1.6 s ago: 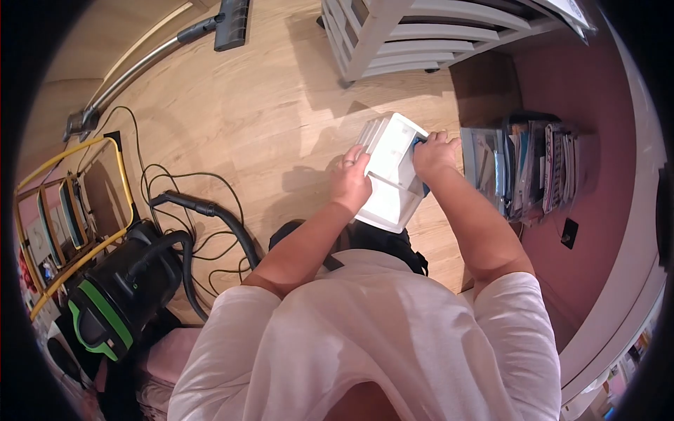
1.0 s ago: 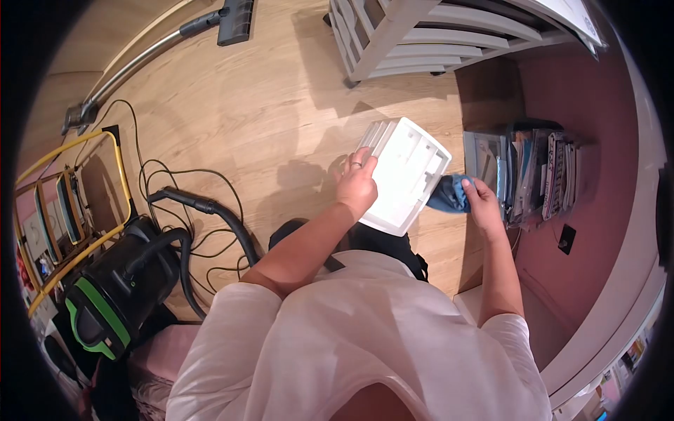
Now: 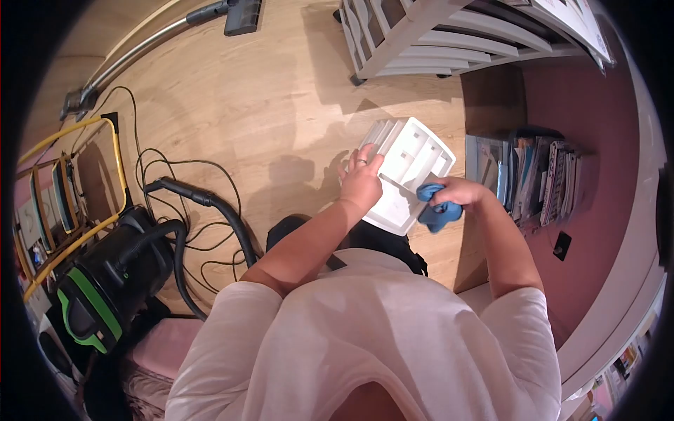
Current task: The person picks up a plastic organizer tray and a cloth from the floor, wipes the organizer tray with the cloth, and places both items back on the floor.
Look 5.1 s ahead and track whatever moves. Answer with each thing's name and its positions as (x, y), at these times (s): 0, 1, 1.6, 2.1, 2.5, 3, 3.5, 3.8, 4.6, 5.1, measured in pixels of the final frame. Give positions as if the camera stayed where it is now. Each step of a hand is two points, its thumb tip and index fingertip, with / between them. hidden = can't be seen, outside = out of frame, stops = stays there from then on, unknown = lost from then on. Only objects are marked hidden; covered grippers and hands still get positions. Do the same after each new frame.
blue cleaning cloth: (438, 209) (437, 244) (459, 149) (441, 179) (452, 195) (441, 181) (450, 200) (465, 153) (408, 195) (403, 201)
right hand: (429, 202)/(418, 191) (446, 236)/(437, 226) (447, 150)/(451, 145) (445, 172)/(447, 164) (458, 177)/(457, 168) (447, 172)/(445, 169) (456, 191)/(453, 178) (444, 160)/(444, 155) (395, 165)/(402, 155) (388, 172)/(390, 176)

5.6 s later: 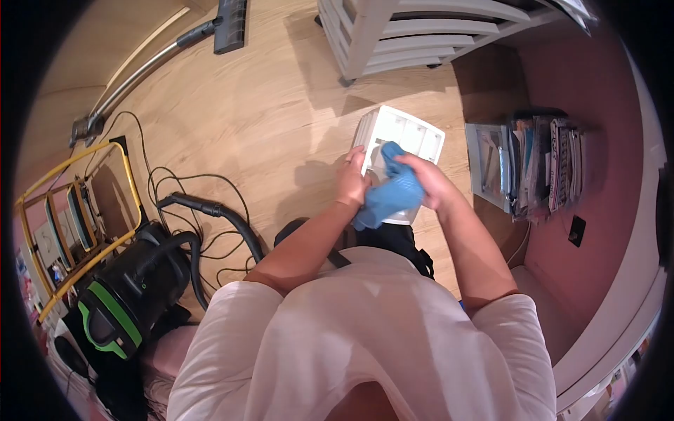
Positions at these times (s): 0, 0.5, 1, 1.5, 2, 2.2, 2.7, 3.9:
blue cleaning cloth: (392, 193) (369, 190) (367, 186) (365, 186) (371, 175) (372, 202) (379, 186) (389, 187)
left hand: (366, 169)/(367, 155) (361, 154)/(368, 150) (373, 176)/(372, 161) (360, 152)/(374, 152) (369, 163)/(370, 157) (371, 166)/(362, 146) (357, 153)/(362, 143) (368, 165)/(363, 148)
right hand: (394, 161)/(385, 164) (366, 163)/(370, 147) (365, 154)/(358, 157) (371, 167)/(360, 158) (375, 139)/(368, 138) (374, 185)/(362, 180) (370, 155)/(381, 143) (395, 206)/(391, 192)

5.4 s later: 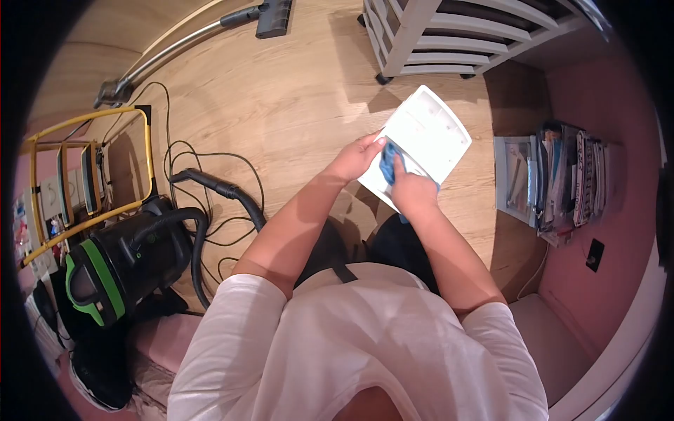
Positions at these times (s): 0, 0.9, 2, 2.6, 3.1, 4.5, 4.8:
blue cleaning cloth: (391, 166) (391, 165) (380, 156) (383, 163) (389, 168) (409, 175) (412, 167)
left hand: (384, 141)/(389, 135) (371, 136)/(372, 129) (346, 108)/(361, 116) (351, 108)/(367, 122) (348, 108)/(364, 122) (355, 108)/(370, 119) (343, 111)/(365, 121)
right hand: (401, 182)/(398, 157) (401, 181)/(395, 168) (376, 149)/(374, 135) (375, 140)/(371, 129) (368, 147)/(357, 137) (361, 137)/(363, 128) (363, 130)/(359, 115)

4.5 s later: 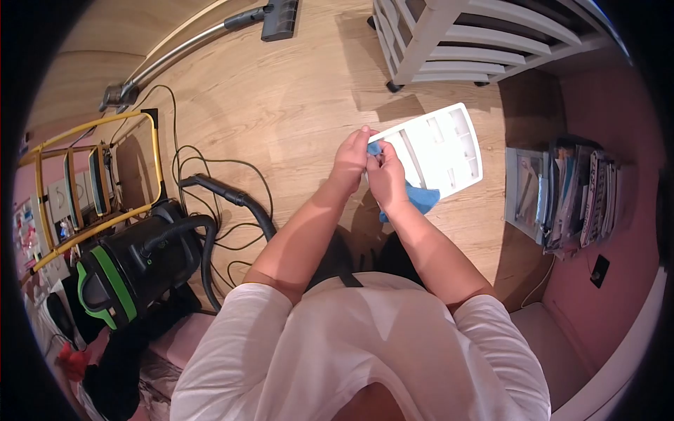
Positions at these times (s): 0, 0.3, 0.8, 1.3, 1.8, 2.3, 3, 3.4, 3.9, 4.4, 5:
white plastic organizer tray: (423, 156) (425, 157) (421, 160) (421, 156) (420, 155) (423, 158) (389, 148) (359, 167) (373, 175) (385, 180) (390, 176)
blue cleaning cloth: (417, 197) (419, 193) (386, 186) (390, 205) (409, 234) (399, 206) (437, 211) (484, 230) (436, 216) (443, 176) (449, 162)
left hand: (364, 127)/(379, 136) (351, 128)/(374, 138) (341, 124)/(370, 131) (353, 131)/(366, 134) (369, 131)/(363, 128) (380, 131)/(369, 129) (338, 167)/(329, 173) (346, 188)/(326, 183) (320, 143)/(317, 141) (354, 146)/(358, 138) (349, 145)/(354, 137)
right hand: (370, 156)/(372, 147) (371, 152)/(367, 136) (384, 167)/(382, 149) (376, 174)/(372, 166) (426, 216)/(416, 203) (400, 178)/(395, 172) (461, 203)/(461, 188) (500, 212)/(507, 188) (459, 189)/(453, 173) (407, 162)/(399, 147) (409, 154)/(406, 144)

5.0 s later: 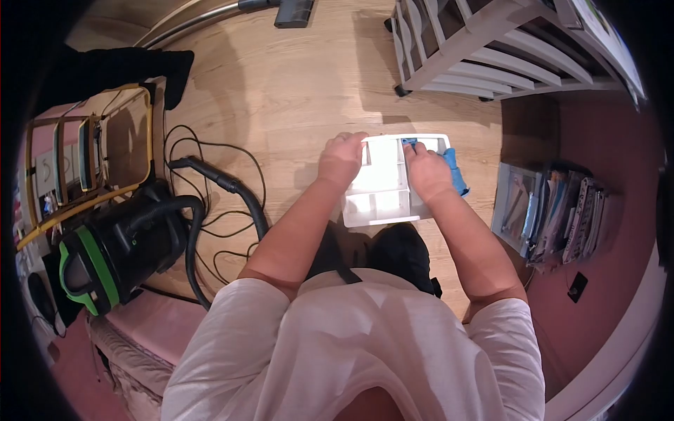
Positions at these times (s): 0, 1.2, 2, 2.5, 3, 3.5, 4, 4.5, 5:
blue cleaning cloth: (452, 173) (451, 171) (448, 178) (455, 162) (457, 170) (430, 181) (477, 214) (429, 202) (426, 201)
right hand: (415, 161)/(413, 151) (409, 158)/(407, 149) (411, 171)/(405, 151) (430, 167)/(431, 149) (429, 177)/(428, 160) (430, 181)/(430, 166) (493, 206)/(490, 196) (395, 167)/(392, 153) (402, 165)/(403, 155)

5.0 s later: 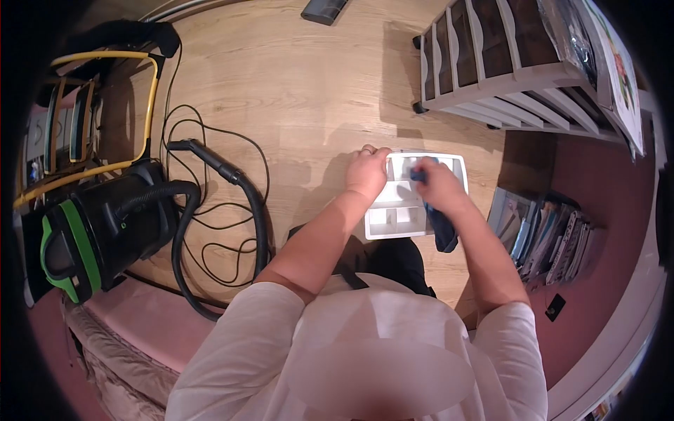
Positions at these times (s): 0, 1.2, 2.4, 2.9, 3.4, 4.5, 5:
white plastic organizer tray: (414, 194) (419, 198) (421, 200) (421, 199) (424, 194) (424, 204) (427, 200)
blue cleaning cloth: (440, 219) (432, 203) (433, 203) (432, 222) (442, 195) (478, 233) (456, 176)
left hand: (383, 161)/(390, 153) (386, 160)/(393, 154) (387, 162)/(393, 157) (387, 161)/(394, 154) (387, 158)/(392, 151) (398, 164)/(402, 158) (396, 161)/(403, 155)
right hand: (423, 182)/(424, 173) (436, 196)/(427, 185) (435, 193)/(430, 179) (436, 207)/(427, 200) (440, 182)/(440, 169) (486, 237)/(497, 218) (470, 165)/(468, 157)

